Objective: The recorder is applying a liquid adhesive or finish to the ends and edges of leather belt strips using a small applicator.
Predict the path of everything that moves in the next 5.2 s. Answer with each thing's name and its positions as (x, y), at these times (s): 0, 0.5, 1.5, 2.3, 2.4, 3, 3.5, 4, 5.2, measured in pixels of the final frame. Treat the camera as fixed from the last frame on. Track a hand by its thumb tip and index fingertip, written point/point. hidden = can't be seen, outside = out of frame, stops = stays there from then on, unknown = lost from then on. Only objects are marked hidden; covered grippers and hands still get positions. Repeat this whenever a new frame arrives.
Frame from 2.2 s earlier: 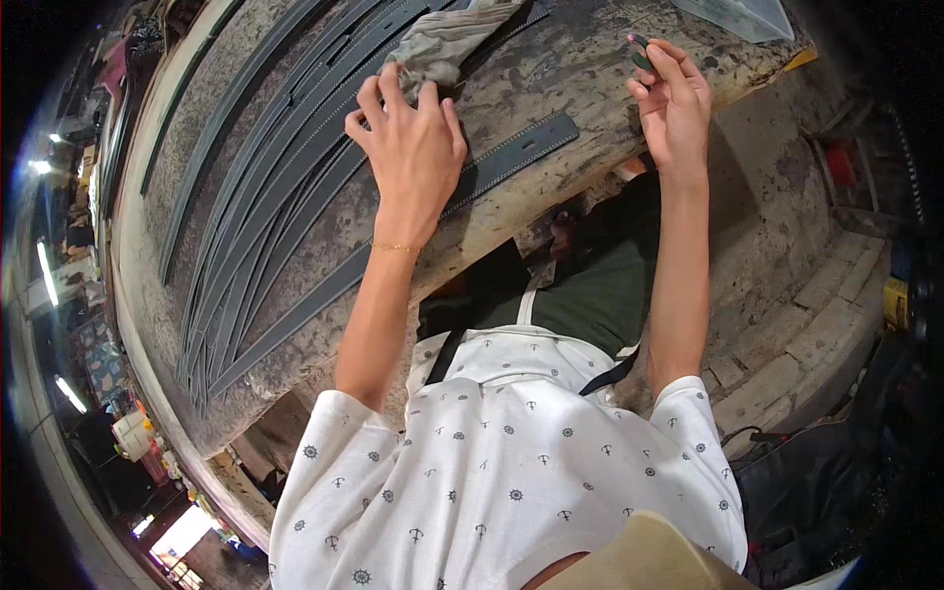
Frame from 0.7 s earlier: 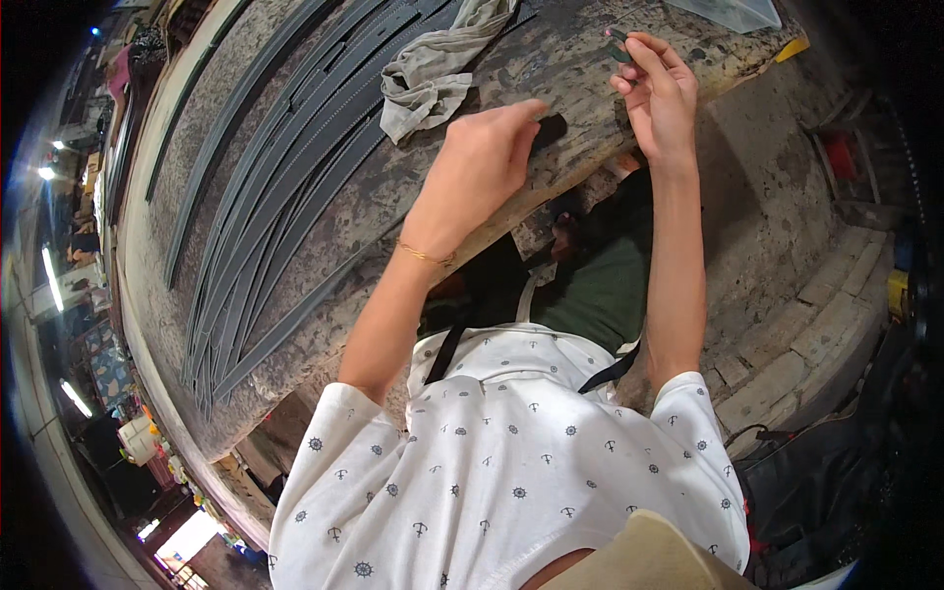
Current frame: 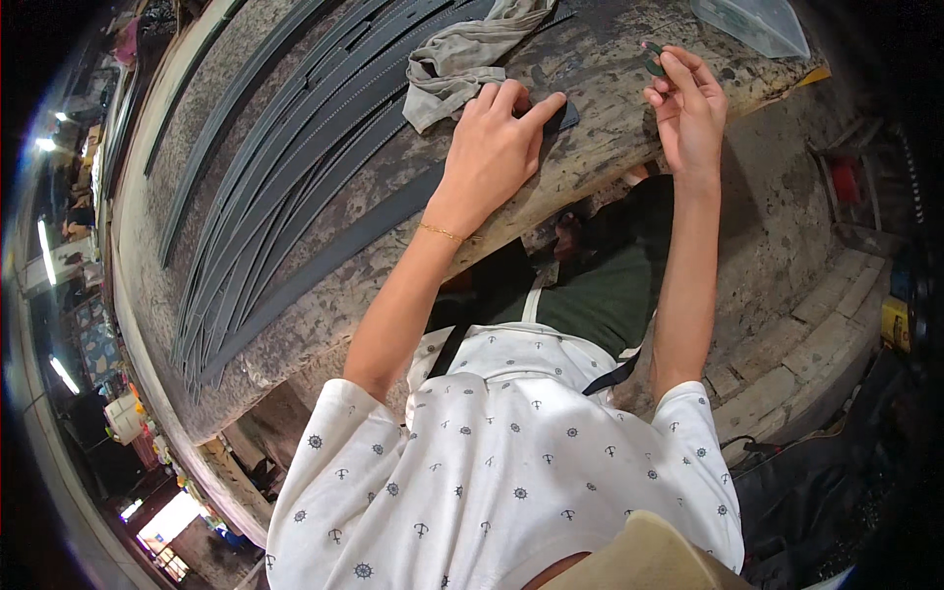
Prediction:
grey cloth rag: (460, 62) (460, 62) (460, 62) (493, 30) (492, 27) (525, 20) (724, 85) hidden hidden
small green lighter: (655, 62) (635, 55) (742, 110) (738, 100) (737, 101) (755, 125) (813, 191) (791, 145) (723, 100)
left hand: (531, 126)/(562, 99) (534, 123)/(562, 95) (535, 121)/(554, 99) (459, 76)/(449, 62) (460, 77)/(450, 63) (493, 72)/(484, 66) (708, 111)/(696, 99) (607, 273)/(598, 261) (585, 290)/(579, 283)
right hand: (672, 58)/(665, 48) (643, 53)/(641, 43) (748, 109)/(745, 109) (741, 103)/(737, 98) (740, 104)/(743, 114) (761, 129)/(756, 119) (813, 197)/(811, 183) (790, 135)/(789, 134) (724, 89)/(721, 85)

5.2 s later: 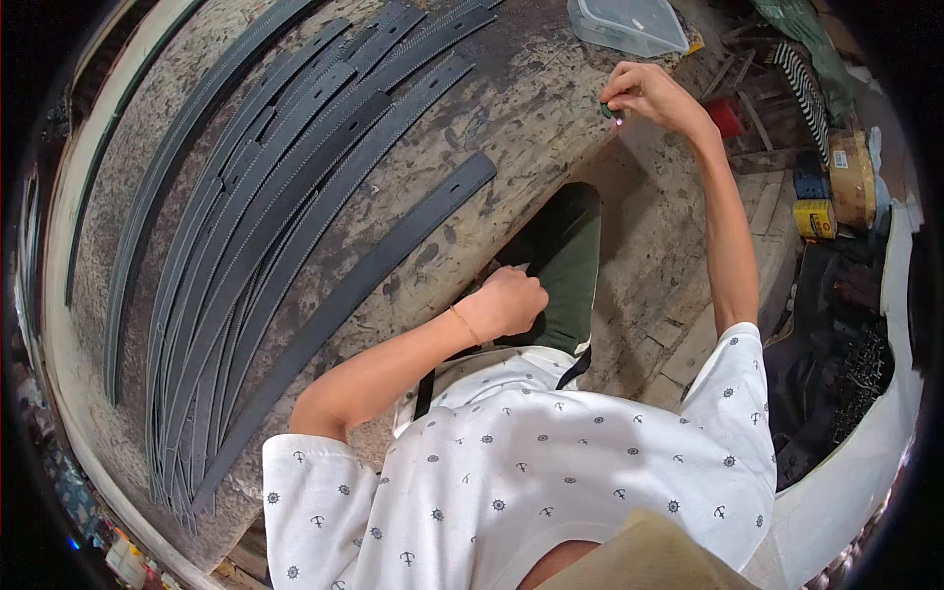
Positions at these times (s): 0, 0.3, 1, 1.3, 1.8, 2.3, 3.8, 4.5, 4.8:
grey cloth rag: hidden hidden (544, 304) (393, 31) (365, 75) stops
dark stitched leather belt: (332, 311) (332, 311) (332, 311) (341, 315) (302, 373) (290, 422) (179, 143) (146, 183) (147, 175)
left hand: (526, 311)/(518, 307) (526, 311)/(520, 306) (559, 298)/(547, 293) (352, 68)/(341, 75) (451, 199)/(438, 175) (446, 187)/(426, 187) (114, 343)/(109, 339) (120, 323)/(115, 303) (122, 291)/(119, 285)
right hand: (609, 99)/(605, 96) (609, 103)/(600, 96) (537, 147)/(524, 137) (482, 186)/(472, 152) (476, 180)/(468, 148) (479, 150)/(484, 153) outside outside outside

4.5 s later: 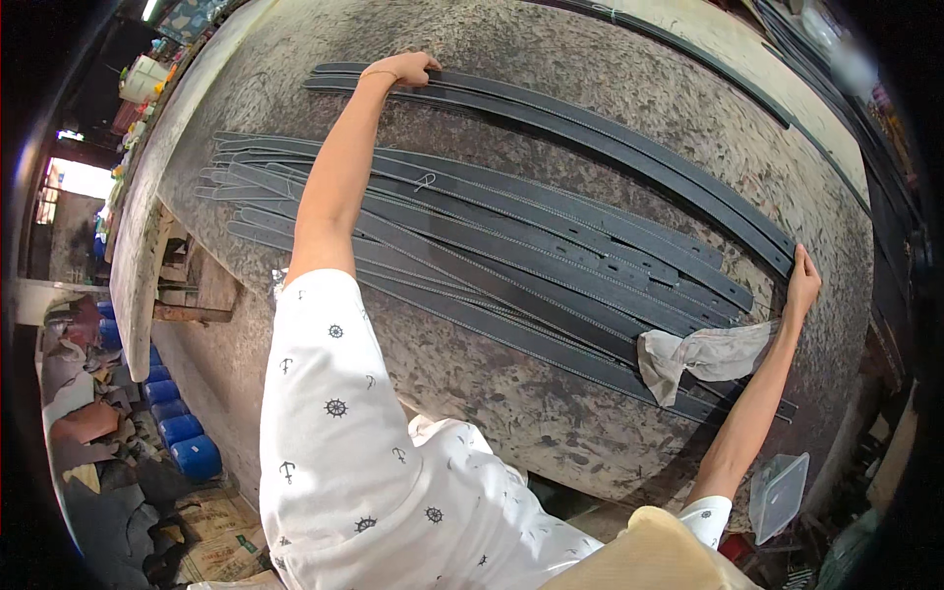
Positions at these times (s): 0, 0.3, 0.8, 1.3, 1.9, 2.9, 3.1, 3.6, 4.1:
dark stitched leather belt: (590, 121) (605, 131) (639, 146) (650, 149) (599, 124) stops
dark stitched leather belt: (472, 317) (472, 317) (472, 317) (472, 317) (472, 317) (553, 314) (548, 333) (506, 346) (484, 334)
left hand: (418, 79)/(435, 67) (455, 81)/(458, 72) (579, 127)/(572, 100) (634, 149)/(639, 133) (647, 165)/(654, 133) (523, 311)/(534, 286) (520, 332)/(531, 307) (435, 279)/(431, 249) (361, 282)/(348, 261)
right hand: (799, 244)/(799, 246) (804, 253)/(804, 260) (802, 251)/(803, 254) (798, 249)/(795, 243) (802, 264)/(822, 274) (644, 376)/(659, 364) (660, 380)/(667, 375) (679, 396)/(721, 386) (663, 406)/(694, 400)

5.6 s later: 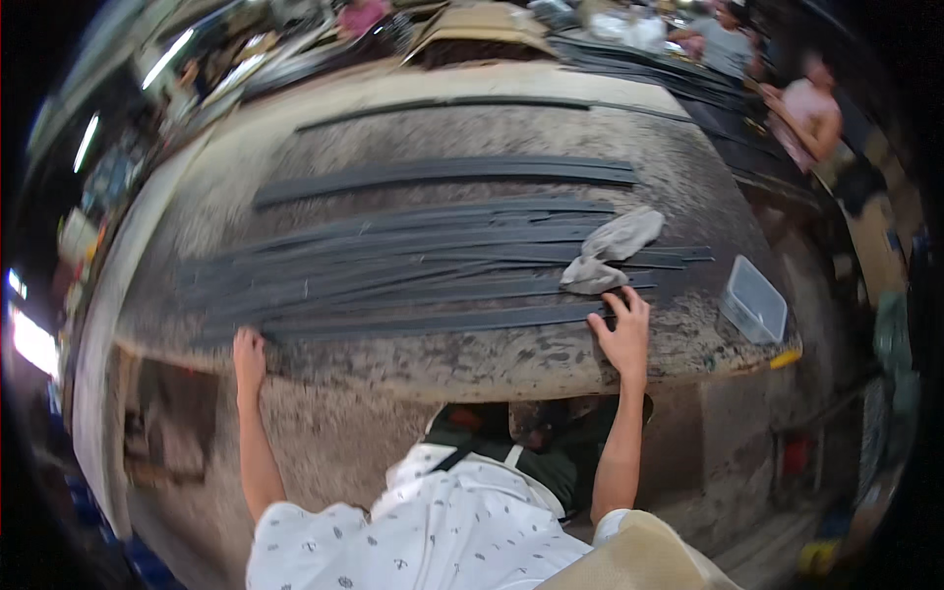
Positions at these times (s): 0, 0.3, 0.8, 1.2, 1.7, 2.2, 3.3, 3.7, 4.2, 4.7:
dark stitched leather belt: (420, 324) (420, 323) (509, 305) (550, 311) (562, 312) stops
left hand: (258, 339)/(257, 338) (257, 328)/(255, 328) (381, 323)/(388, 316) (480, 324)/(486, 318) (484, 379)/(492, 372) (416, 459)/(417, 465) (445, 365)/(462, 358) (437, 343)/(440, 334) (515, 322)/(513, 313) (515, 326)/(513, 320)
right hand: (598, 316)/(609, 297) (601, 321)/(614, 310) (763, 234)/(777, 225) (620, 327)/(628, 310) (619, 319)/(628, 307) (611, 315)/(623, 296) (608, 321)/(621, 306) stops

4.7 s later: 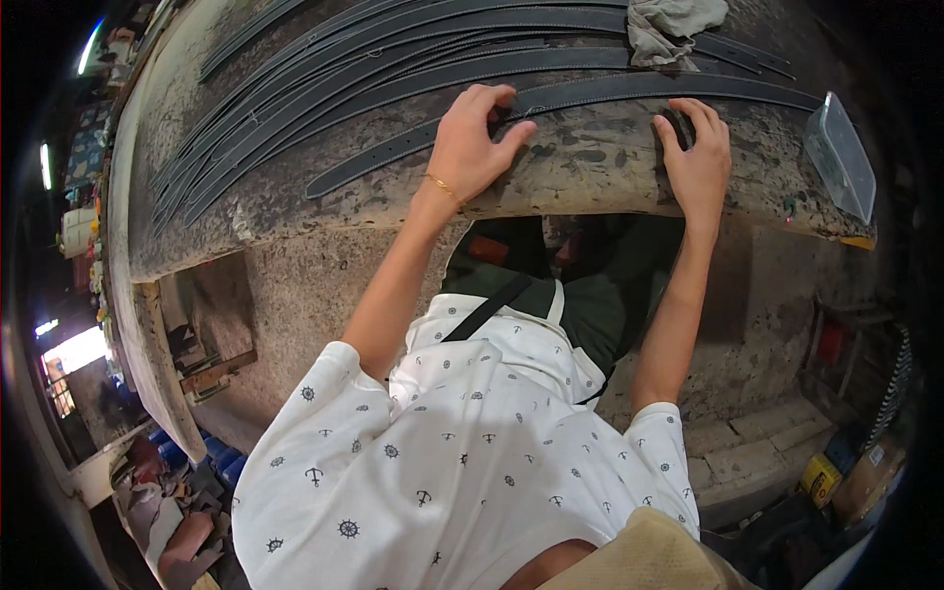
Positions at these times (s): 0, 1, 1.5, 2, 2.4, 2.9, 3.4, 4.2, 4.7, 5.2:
grey cloth rag: (671, 27) (671, 27) (671, 27) (671, 27) (686, 23) (683, 26) (707, 111) (743, 165) stops
small green lighter: (786, 206) (786, 206) (787, 209) (807, 229) (799, 235) (767, 210) (786, 277) (766, 179) (562, 54) (536, 64)
dark stitched leather belt: (590, 90) (646, 91) (646, 91) (646, 91) (646, 91) (646, 91) (646, 91) (572, 102) (529, 90) (527, 102)
left hand: (521, 118)/(517, 110) (552, 174)/(558, 156) (547, 177)/(548, 158) (606, 43)/(603, 33) (670, 30)/(659, 8) (668, 40)/(658, 26) (754, 167)/(753, 152) (523, 126)/(505, 89) (498, 118)/(489, 100) (504, 142)/(497, 127)
right hand: (660, 115)/(675, 102) (820, 198)/(821, 189) (784, 198)/(788, 199) (810, 226)/(809, 216) (804, 237)/(802, 228) (770, 216)/(772, 231) (785, 282)/(785, 273) (777, 187)/(783, 168) (577, 58)/(571, 37) (554, 65)/(549, 48)

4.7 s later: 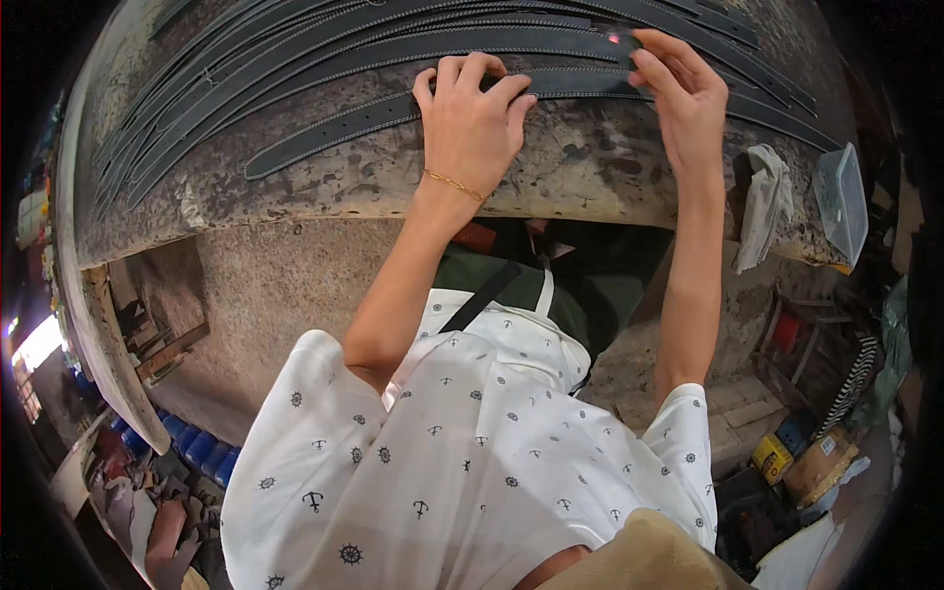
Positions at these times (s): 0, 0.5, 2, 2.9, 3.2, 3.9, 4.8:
small green lighter: (627, 50) (586, 49) (555, 97) (538, 94) stops
dark stitched leather belt: (583, 83) (569, 91) (531, 93) (516, 94) stops
left hand: (526, 99)/(521, 78) (532, 131)/(529, 113) (531, 143)/(533, 132) (568, 196)/(565, 186) (571, 196)/(568, 183) (570, 194)/(567, 186) (511, 126)/(512, 114)
right hand: (638, 57)/(634, 31) (603, 54)/(599, 33) (569, 100)/(570, 92) (555, 92)/(551, 82) stops

